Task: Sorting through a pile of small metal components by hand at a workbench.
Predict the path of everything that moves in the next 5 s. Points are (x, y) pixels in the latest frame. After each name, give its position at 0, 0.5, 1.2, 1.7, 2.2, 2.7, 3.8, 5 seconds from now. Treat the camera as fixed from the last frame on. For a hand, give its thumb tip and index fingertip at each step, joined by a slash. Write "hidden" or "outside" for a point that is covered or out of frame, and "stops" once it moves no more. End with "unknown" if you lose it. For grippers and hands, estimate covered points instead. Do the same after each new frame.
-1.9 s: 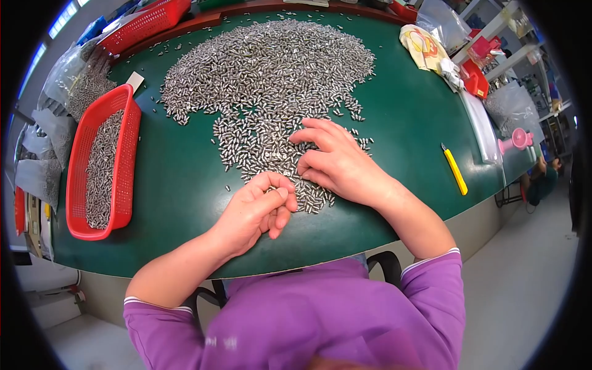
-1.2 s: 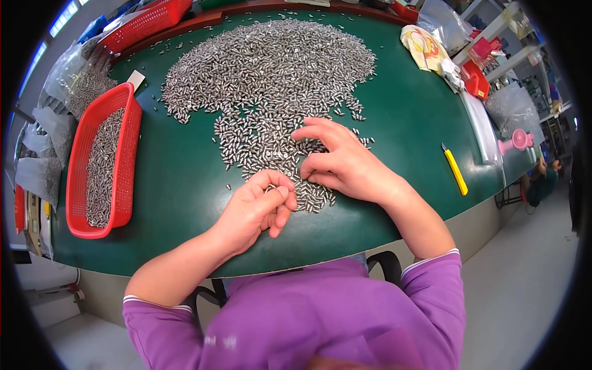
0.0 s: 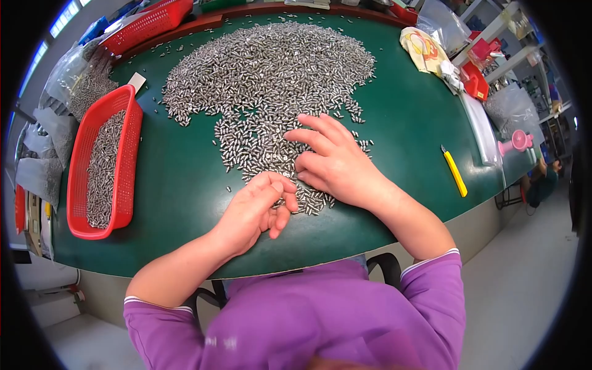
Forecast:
handful of small silver metal components: (278, 203) (275, 203) (276, 203) (276, 204) (278, 202) (275, 201) (273, 199) (272, 191)
right hand: (304, 176)/(304, 167) (315, 159)/(313, 150) (306, 170)/(306, 164) (308, 163)/(308, 155) (305, 168)/(306, 161) (317, 156)/(316, 148) (324, 157)/(323, 147) (301, 179)/(303, 170)

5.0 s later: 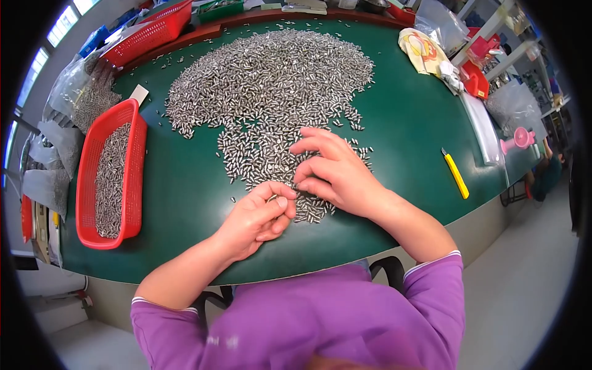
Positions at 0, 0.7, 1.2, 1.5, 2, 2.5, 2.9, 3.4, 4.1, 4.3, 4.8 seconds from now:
left hand: (282, 195)/(291, 197) (277, 190)/(287, 194) (284, 196)/(290, 194) (286, 193)/(291, 195) (276, 186)/(289, 195) (283, 191)/(288, 194) (278, 187)/(289, 194) (276, 186)/(285, 193) (285, 192)/(293, 192) (287, 194)/(290, 194) (273, 186)/(288, 199)
right hand: (303, 187)/(304, 178) (304, 167)/(301, 160) (306, 169)/(306, 162) (294, 203)/(295, 190) (304, 173)/(303, 165) (300, 184)/(296, 177) (302, 176)/(299, 170) (306, 179)/(305, 170) (299, 189)/(296, 182) (299, 192)/(294, 183) (310, 171)/(309, 163)

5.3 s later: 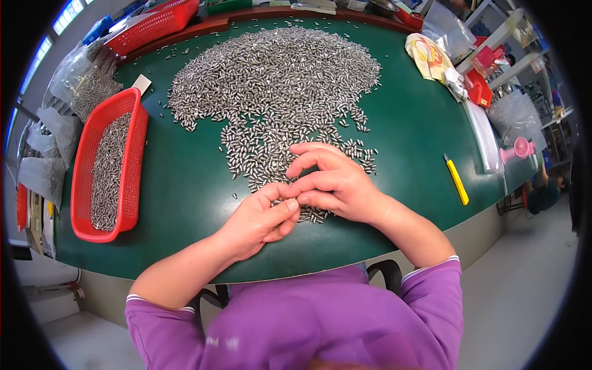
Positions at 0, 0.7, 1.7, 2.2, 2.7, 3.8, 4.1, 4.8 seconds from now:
right hand: (300, 199)/(296, 190) (301, 192)/(297, 185) (304, 192)/(303, 182) (304, 186)/(301, 178) (308, 179)/(307, 172) (302, 198)/(298, 191) (308, 179)/(303, 171) (299, 202)/(297, 190)

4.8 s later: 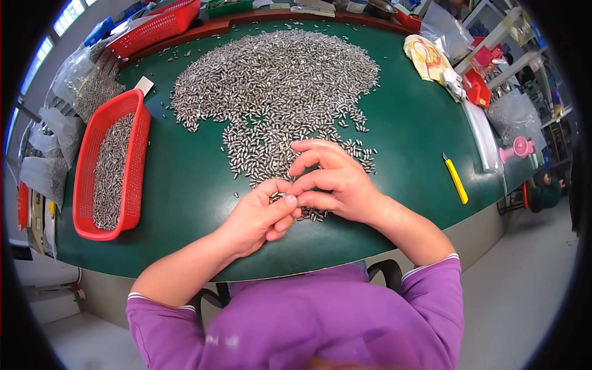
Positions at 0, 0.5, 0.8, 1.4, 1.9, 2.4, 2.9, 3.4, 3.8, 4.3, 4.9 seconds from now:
handful of small silver metal components: (277, 198) (272, 201) (276, 195) (276, 205) (274, 197) (275, 206) (276, 210) (270, 206) (275, 199) (276, 208) (270, 202)
left hand: (291, 193)/(295, 193) (273, 180)/(285, 185) (292, 194)/(291, 188) (278, 185)/(290, 190) (292, 196)/(294, 195) (276, 181)/(289, 186) (285, 188)/(291, 191) (268, 176)/(281, 195) (291, 194)/(294, 195) (280, 184)/(291, 195) (271, 182)/(279, 189)
right hand: (299, 200)/(297, 189) (306, 185)/(304, 178) (300, 194)/(300, 186) (324, 171)/(326, 164) (306, 190)/(302, 182) (310, 186)/(308, 178) (322, 169)/(317, 162) (323, 172)/(325, 168) (300, 195)/(299, 184) (305, 181)/(304, 172) (304, 181)/(304, 172)

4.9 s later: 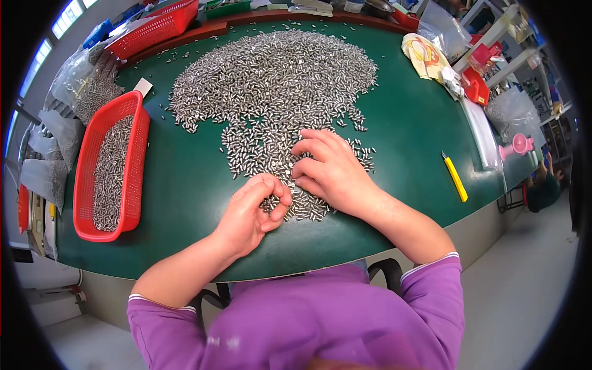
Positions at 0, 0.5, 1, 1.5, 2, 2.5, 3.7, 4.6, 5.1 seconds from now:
handful of small silver metal components: (269, 203) (272, 198) (273, 205) (273, 205) (265, 206) (277, 202) (261, 200) (256, 202) (261, 202)
left hand: (270, 182)/(277, 189) (290, 194)/(293, 191) (272, 186)/(289, 190) (274, 183)/(286, 191) (263, 175)/(275, 195) (295, 202)/(298, 200) (261, 175)/(277, 186) (256, 175)/(269, 188) (259, 175)/(272, 190)
right hand: (303, 181)/(303, 173) (302, 193)/(300, 184) (365, 186)/(364, 154) (320, 168)/(313, 152) (333, 191)/(329, 185) (304, 200)/(297, 193) (401, 156)/(404, 155) (463, 212)/(458, 208) (483, 118)/(482, 114)

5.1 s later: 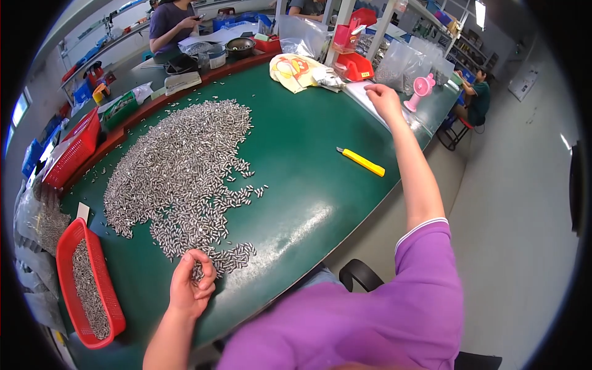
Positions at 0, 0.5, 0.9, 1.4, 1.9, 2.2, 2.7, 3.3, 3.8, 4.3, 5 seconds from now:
left hand: (186, 252)/(200, 259) (189, 251)/(204, 257) (193, 253)/(206, 256) (210, 262)/(211, 257) (197, 258)/(208, 258) (202, 260)/(211, 257) (213, 260)/(214, 259) (203, 256)/(213, 254) (199, 256)/(206, 256) (193, 253)/(209, 258) (202, 256)/(210, 255)
right hand: (366, 91)/(364, 88) (243, 236)/(228, 219) (218, 227)/(216, 223) (214, 260)/(207, 255) (223, 220)/(216, 214) (217, 223)/(214, 217) (223, 262)/(198, 257) (218, 229)/(215, 223) (221, 225)/(216, 220) (230, 223)/(225, 218) (229, 219)/(225, 211)

